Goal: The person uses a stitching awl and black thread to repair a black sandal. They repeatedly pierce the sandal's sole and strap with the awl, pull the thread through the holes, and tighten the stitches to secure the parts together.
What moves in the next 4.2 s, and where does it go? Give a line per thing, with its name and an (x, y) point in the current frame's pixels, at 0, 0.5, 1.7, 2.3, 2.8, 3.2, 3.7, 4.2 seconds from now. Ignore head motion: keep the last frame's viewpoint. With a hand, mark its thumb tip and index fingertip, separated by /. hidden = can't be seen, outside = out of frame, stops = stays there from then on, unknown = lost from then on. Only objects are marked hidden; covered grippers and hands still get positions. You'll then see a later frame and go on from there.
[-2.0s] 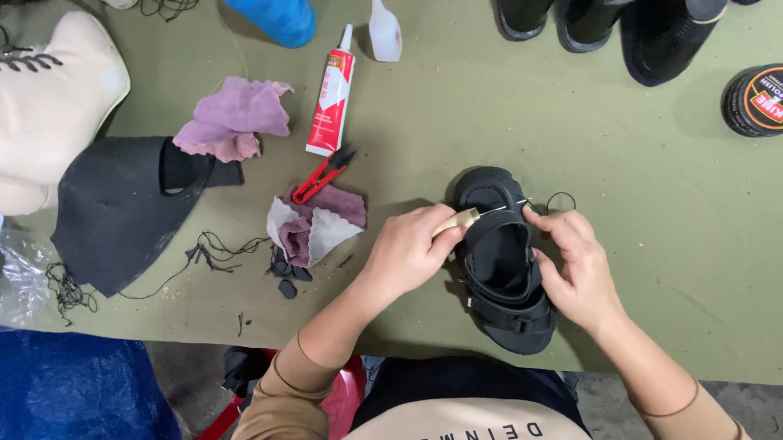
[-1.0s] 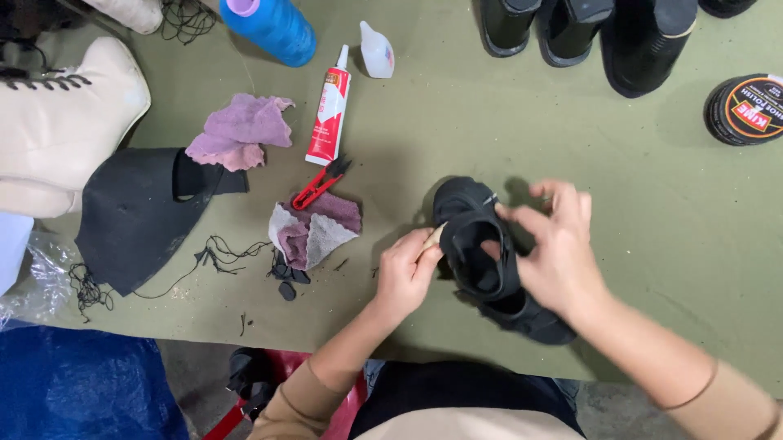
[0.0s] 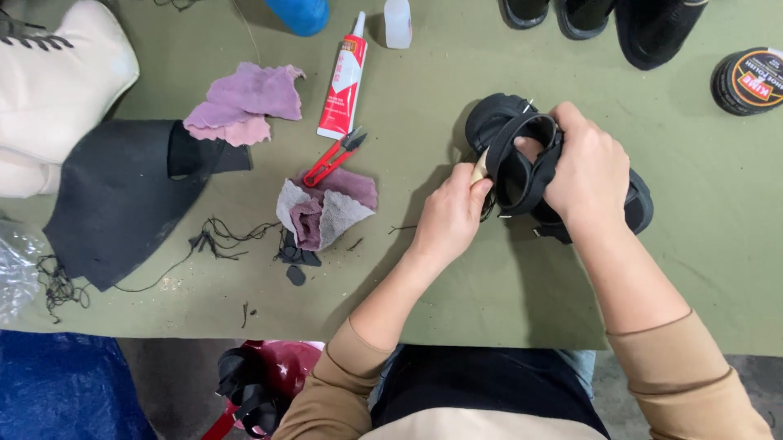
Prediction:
black sandal: (538, 165) (538, 164) (537, 171) (535, 180) (551, 172) (542, 180) (545, 178) (548, 174)
wooden-handled stitching awl: (481, 166) (480, 172) (475, 184) (474, 195) (450, 210) (457, 207) (436, 192) (431, 193)
left hand: (486, 181)/(477, 181) (481, 195)/(471, 195) (474, 200)/(481, 205) (473, 214)/(467, 214) (454, 229)/(457, 235) (455, 226)/(449, 228) (429, 212)/(429, 212) (421, 211)/(423, 209)
right hand: (523, 146)/(547, 137) (521, 148)/(547, 132) (514, 150)/(542, 139) (510, 158)/(538, 139) (524, 139)/(571, 100) (520, 148)/(569, 96) (523, 149)/(578, 92) (523, 145)/(580, 90)

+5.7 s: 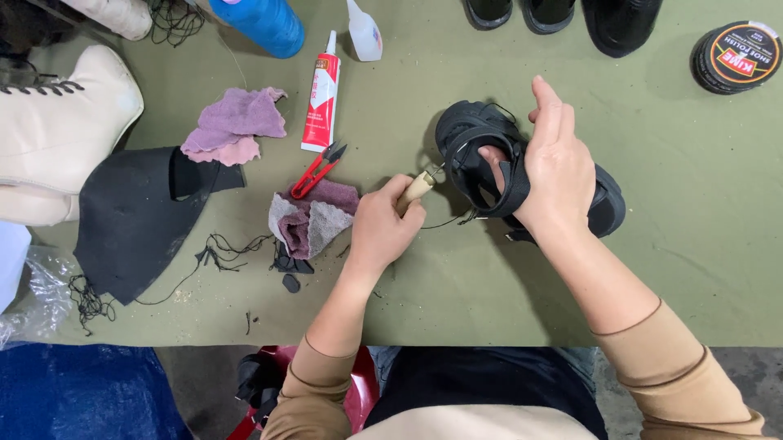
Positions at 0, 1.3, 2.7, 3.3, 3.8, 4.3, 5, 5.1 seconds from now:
black sandal: (514, 174) (589, 187) (544, 230) (555, 230) (514, 215) (475, 234) (499, 233) (501, 232)
wooden-handled stitching awl: (418, 186) (451, 198) (457, 149) (334, 92) (453, 138) (439, 140) (433, 148) (431, 153)
black stitching thread: (445, 224) (488, 174) hidden (417, 148) (376, 157) (376, 157) (535, 198) (560, 195)
left hand: (411, 206)/(412, 206) (439, 217)/(453, 218) (475, 163)/(487, 130) (357, 100)/(351, 80) (464, 147)/(480, 125) (453, 157)/(477, 131) (468, 192)/(479, 126) (468, 185)/(480, 133)
right hand: (486, 147)/(540, 85) (593, 169)/(632, 111) (548, 210)/(595, 150) (558, 219)/(612, 159) (545, 226)/(581, 141) (516, 258)/(577, 181) (547, 203)/(546, 214) (579, 198)/(570, 212)

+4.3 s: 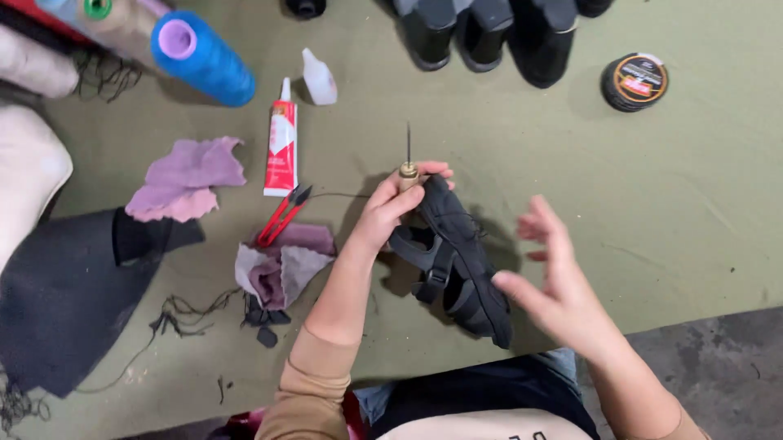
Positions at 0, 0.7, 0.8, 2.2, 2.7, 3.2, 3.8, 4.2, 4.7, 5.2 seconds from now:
black sandal: (455, 259) (478, 256) (479, 254) (483, 259) (483, 257) (481, 256) (480, 264) (521, 238) (512, 256) (488, 241)
wooden-handled stitching awl: (409, 175) (405, 183) (403, 188) (408, 205) (404, 202) (405, 200) (410, 215) (371, 269) (363, 205) (363, 183)
black stitching thread: (343, 196) (501, 218) (525, 213) hidden hidden (616, 243) (646, 281) (430, 263) (456, 233) (504, 212)
left hand: (424, 190)/(442, 164) (444, 222)/(444, 160) (443, 215)/(446, 165) (440, 227)/(444, 185) (437, 224)/(440, 182) (438, 225)/(443, 180) (441, 228)/(450, 189) (419, 272)/(419, 276) (391, 205)/(400, 217) (385, 183)/(392, 190)
right hand: (498, 277)/(538, 200) (514, 222)/(514, 232) (542, 215)/(536, 228) unknown

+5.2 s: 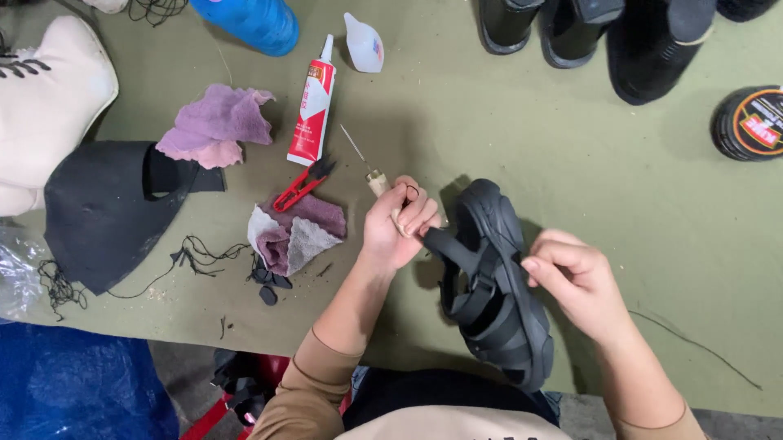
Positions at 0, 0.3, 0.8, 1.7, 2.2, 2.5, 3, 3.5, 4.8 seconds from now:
black sandal: (495, 284) (488, 264) (493, 260) (522, 273) (521, 276) (523, 280) (519, 300) stops
wooden-handled stitching awl: (379, 185) (383, 180) (454, 186) (489, 193) (474, 201) (411, 247) (389, 245) (286, 222) (361, 250)
black stitching thread: (526, 253) (552, 249) (554, 194) (582, 220) (583, 226) (588, 234) (600, 251) (555, 240) (611, 243)
left hand: (404, 189)/(408, 199) (418, 185)/(411, 197) (485, 177)/(489, 188) (494, 187)/(502, 184) (491, 195)/(494, 196) (467, 250)/(469, 257) (430, 249)/(436, 260) (325, 213)/(329, 205) (392, 247)/(398, 238)
right hand: (527, 260)/(537, 286) (594, 240)/(595, 273) (501, 263)/(545, 179) (540, 266)/(554, 222) (548, 266)/(557, 234) (547, 254)/(554, 235) (557, 258)/(582, 282) (610, 245)/(613, 246) (562, 283)/(547, 289)

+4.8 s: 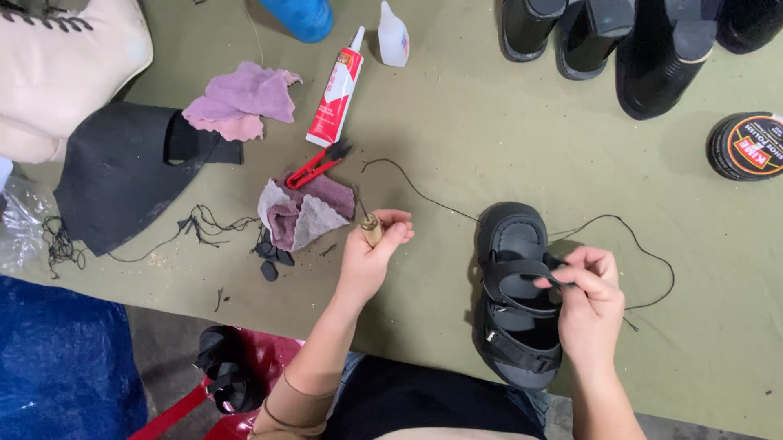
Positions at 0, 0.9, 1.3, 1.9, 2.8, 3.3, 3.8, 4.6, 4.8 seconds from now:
black sandal: (519, 293) (483, 267) (486, 268) (490, 269) (473, 263) (479, 263) (486, 265) (492, 276) (491, 259)
wooden-handled stitching awl: (371, 227) (368, 238) (348, 214) (340, 217) (327, 204) (332, 207) (350, 207) (392, 251) (385, 255)
left hand: (401, 227)/(408, 221) (398, 235)/(400, 225) (379, 218)/(387, 208) (371, 216)/(381, 205) (355, 209)/(371, 200) (359, 213)/(374, 205) (367, 209)/(379, 201) (407, 262)/(411, 254) (405, 262)/(405, 249)
right hand: (561, 278)/(546, 281) (531, 235)/(534, 209) (536, 260)/(573, 235) (551, 269)/(550, 255) (460, 286)/(481, 228) (484, 267)/(488, 254) (486, 276)/(489, 256) (502, 247)/(488, 197) (512, 197)/(504, 191)

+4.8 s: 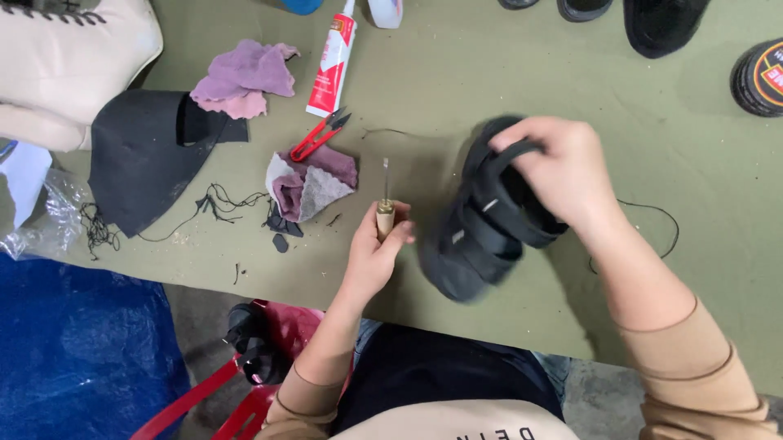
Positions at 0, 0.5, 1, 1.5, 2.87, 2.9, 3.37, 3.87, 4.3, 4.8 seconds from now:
black sandal: (489, 210) (477, 130) (492, 80) (512, 92) (488, 141) (488, 143) (482, 187) (428, 150) (414, 162) (440, 203)
wooden-handled stitching awl: (385, 215) (367, 101) (324, 7) (349, 46) (369, 136) (371, 140) (353, 182) (306, 195) (325, 220) (356, 251)
black stitching thread: (661, 211) (661, 211) (661, 211) (661, 211) (661, 211) (661, 211) (661, 211) (633, 250) (638, 179) (664, 191)
left hand: (406, 221)/(405, 209) (396, 106)/(378, 67) (384, 10)/outside (415, 47)/outside (403, 130)/(397, 96) (403, 132)/(398, 99) (383, 193)/(370, 147) (341, 195)/(307, 162) (358, 221)/(325, 182) (388, 252)/(378, 228)
right hand: (509, 143)/(500, 137) (556, 154)/(557, 128) (598, 192)/(615, 130) (578, 189)/(632, 124) (563, 176)/(583, 155) (562, 174)/(583, 155) (554, 176)/(589, 153) (525, 195)/(496, 197) (767, 236)/(749, 248) unknown

